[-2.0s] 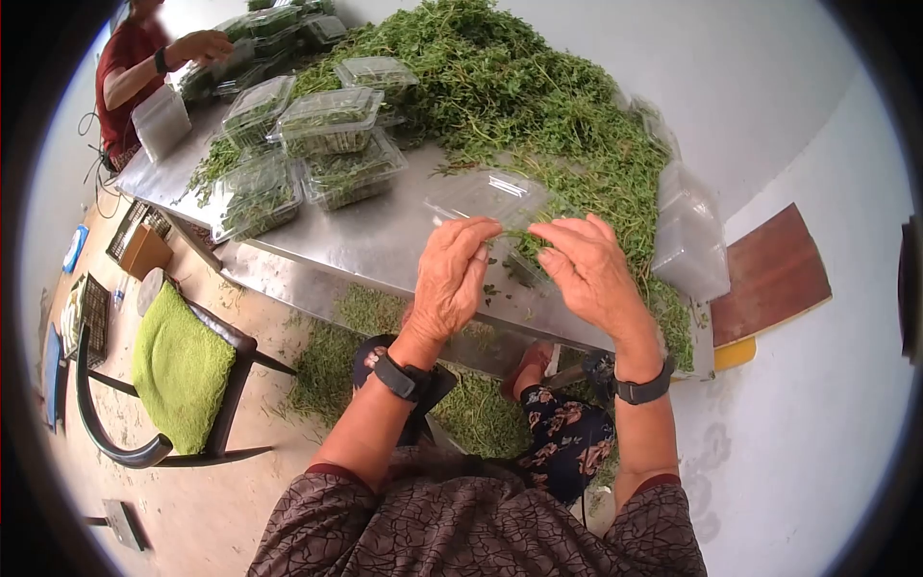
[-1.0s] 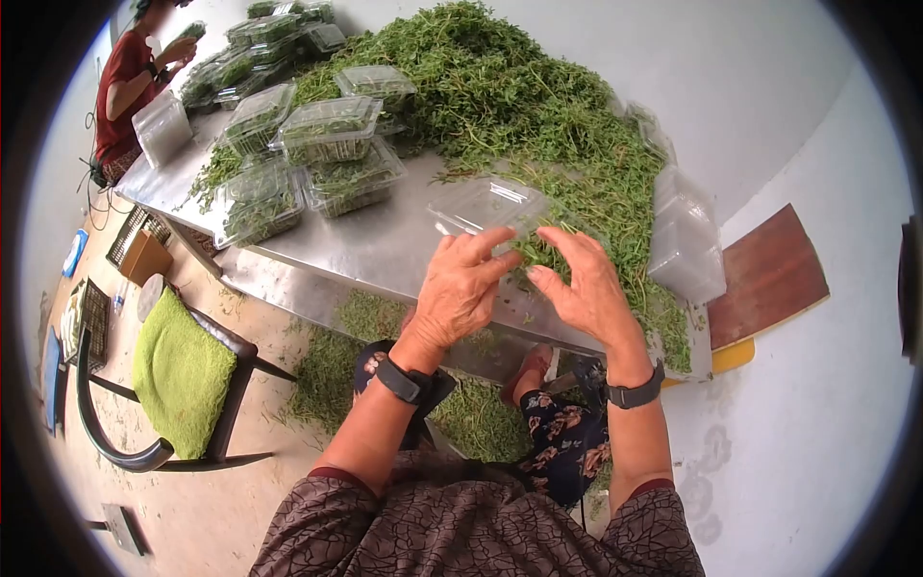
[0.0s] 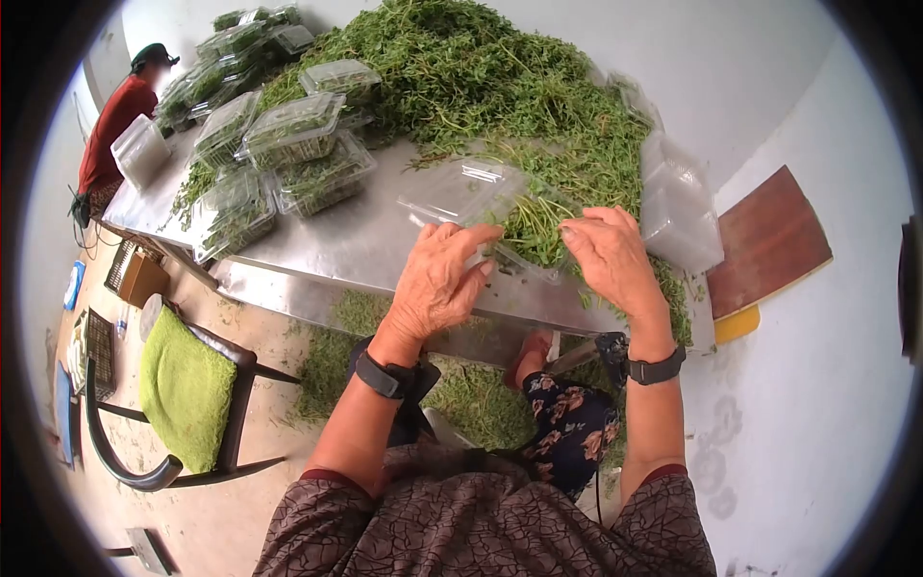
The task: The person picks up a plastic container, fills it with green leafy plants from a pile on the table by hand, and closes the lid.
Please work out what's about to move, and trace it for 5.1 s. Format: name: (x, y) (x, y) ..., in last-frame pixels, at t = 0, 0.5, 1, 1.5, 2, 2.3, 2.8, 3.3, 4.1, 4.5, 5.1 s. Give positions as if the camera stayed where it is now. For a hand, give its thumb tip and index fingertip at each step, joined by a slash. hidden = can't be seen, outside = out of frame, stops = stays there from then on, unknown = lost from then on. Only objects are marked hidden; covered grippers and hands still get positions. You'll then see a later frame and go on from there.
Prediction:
left hand: (483, 271)/(498, 237) (490, 271)/(503, 237) (483, 255)/(482, 225) (467, 238)/(457, 248) (473, 243)/(458, 260) (451, 229)/(472, 270) (508, 355)/(515, 381) (547, 419)/(546, 406) (443, 232)/(433, 239) stops
right hand: (569, 231)/(569, 227) (569, 233)/(564, 220) (535, 331)/(532, 318) (457, 392)/(453, 379) (474, 399)/(475, 391) (495, 399)/(491, 389) (524, 408)/(527, 406) (522, 410)/(522, 404) (617, 296)/(646, 285) (623, 266)/(631, 269) (608, 249)/(622, 221)

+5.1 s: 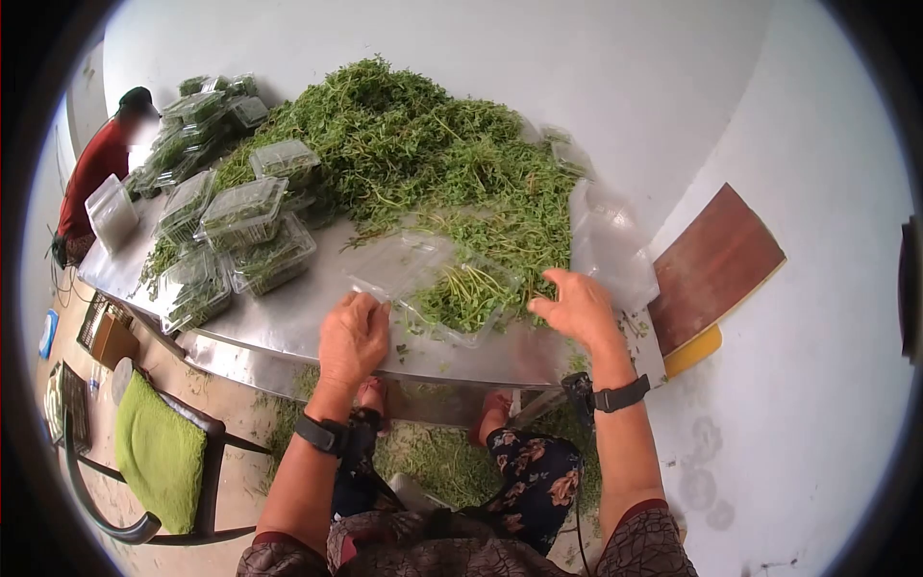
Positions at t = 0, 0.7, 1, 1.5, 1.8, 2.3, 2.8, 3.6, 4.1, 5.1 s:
handful of leafy greens: hidden hidden (535, 270) (546, 263) (539, 248) (487, 256) (466, 292) hidden hidden hidden
handful of leafy greens: hidden hidden hidden hidden hidden hidden hidden hidden (525, 250) (479, 249)
right hand: (536, 304)/(548, 276) (545, 254)/(551, 246) (526, 267)/(538, 258) (549, 250)/(550, 241) (538, 229)/(543, 225) (502, 257)/(496, 239) (534, 278)/(529, 248) (560, 259)/(554, 247) (525, 250)/(531, 223) (499, 230)/(491, 218)

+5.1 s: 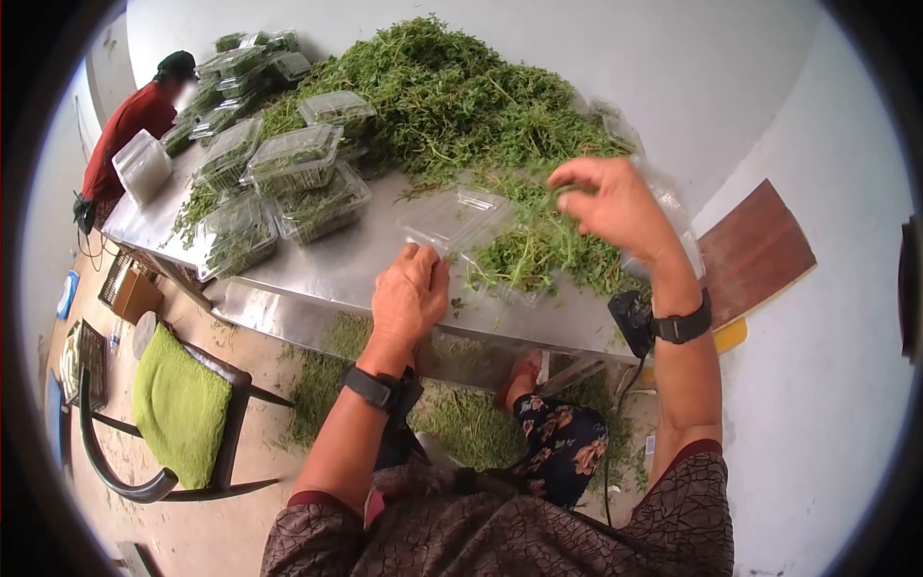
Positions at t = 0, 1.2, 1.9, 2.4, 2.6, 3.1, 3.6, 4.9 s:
handful of leafy greens: (548, 209) (524, 260) hidden hidden hidden hidden hidden hidden
handful of leafy greens: hidden hidden (570, 217) (582, 187) (552, 206) (529, 246) hidden hidden
left hand: (442, 265)/(431, 268) (446, 268)/(434, 270) (446, 266)/(435, 268) (445, 265)/(432, 269) (445, 265)/(432, 269) (443, 270)/(433, 267) (469, 303)/(484, 278) (520, 302)/(524, 289)
right hand: (569, 193)/(560, 180) (536, 212)/(531, 195) (566, 223)/(568, 197) (589, 184)/(586, 167) (562, 192)/(557, 169) (593, 278)/(595, 260) (593, 312)/(592, 306) (588, 315)/(588, 312)

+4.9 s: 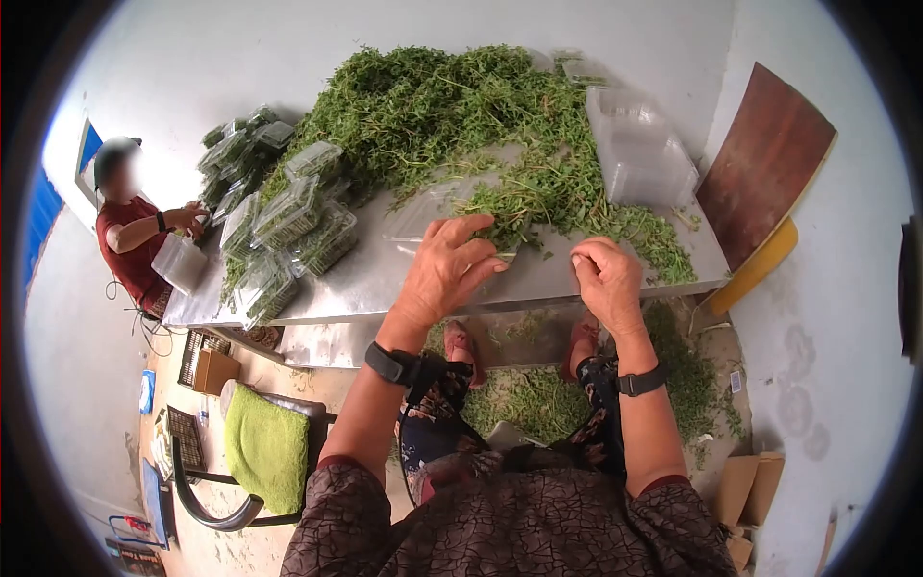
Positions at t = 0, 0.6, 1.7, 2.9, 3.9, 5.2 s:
clear plastic clamshell container: (467, 216) (469, 215) (477, 213) (487, 221) stops
left hand: (494, 266)/(491, 252) (501, 240)/(498, 211) (480, 262)/(486, 245) (463, 274)/(466, 260) unknown
right hand: (577, 258)/(577, 256) (579, 257)/(577, 255) (578, 259)/(577, 256) (555, 265)/(549, 226) (511, 262)/(505, 248) (510, 251)/(498, 245)

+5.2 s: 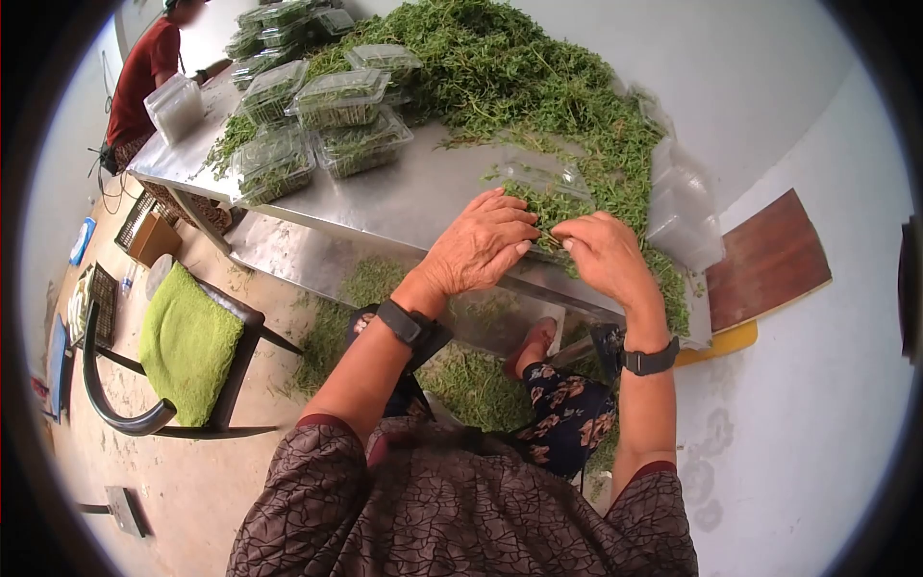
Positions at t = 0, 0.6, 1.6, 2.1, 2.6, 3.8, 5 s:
left hand: (524, 247)/(534, 233) (523, 250)/(533, 234) (469, 181)/(489, 170) (468, 179)/(487, 169) (474, 182)/(498, 186) (466, 175)/(495, 188) (479, 189)/(494, 198)
right hand: (571, 244)/(560, 234) (550, 265)/(560, 248) (549, 264)/(549, 239) (559, 263)/(556, 235) (583, 270)/(587, 248) (536, 261)/(535, 233) (575, 259)/(586, 228)

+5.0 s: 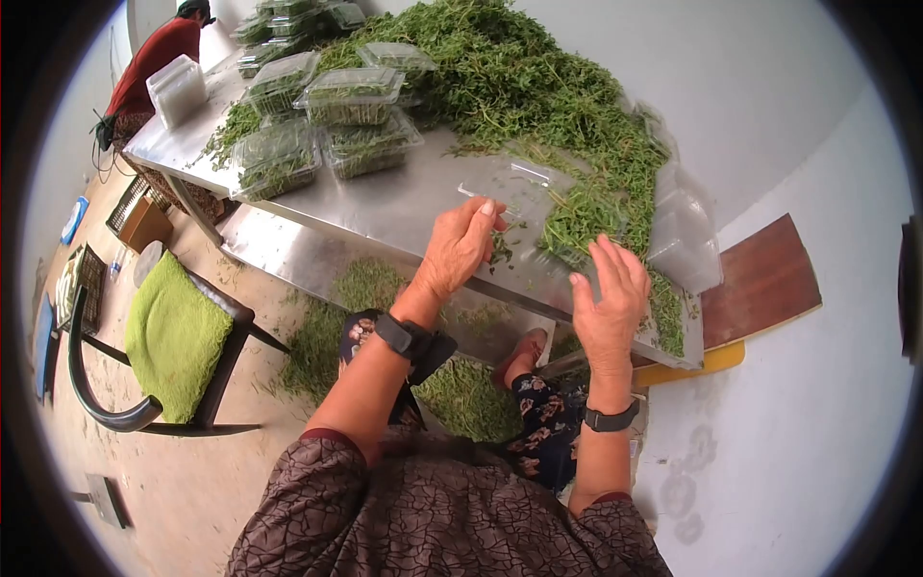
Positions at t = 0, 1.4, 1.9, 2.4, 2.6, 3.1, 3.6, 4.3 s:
clear plastic clamshell container: (551, 213) (554, 213) (550, 212) (550, 219) (541, 226) (536, 242) stops
left hand: (492, 203)/(504, 212) (493, 205)/(494, 206) (487, 205)/(493, 210) (449, 194)/(473, 192) (436, 191)/(451, 192) (454, 202)/(461, 198) (465, 211)/(461, 211) (465, 217)/(459, 215)
right hand: (581, 279)/(595, 249) (582, 232)/(575, 226) (565, 249)/(563, 241) (583, 261)/(577, 251) (590, 268)/(582, 255) (607, 268)/(591, 262) (624, 237)/(607, 224) (630, 173)/(642, 153)

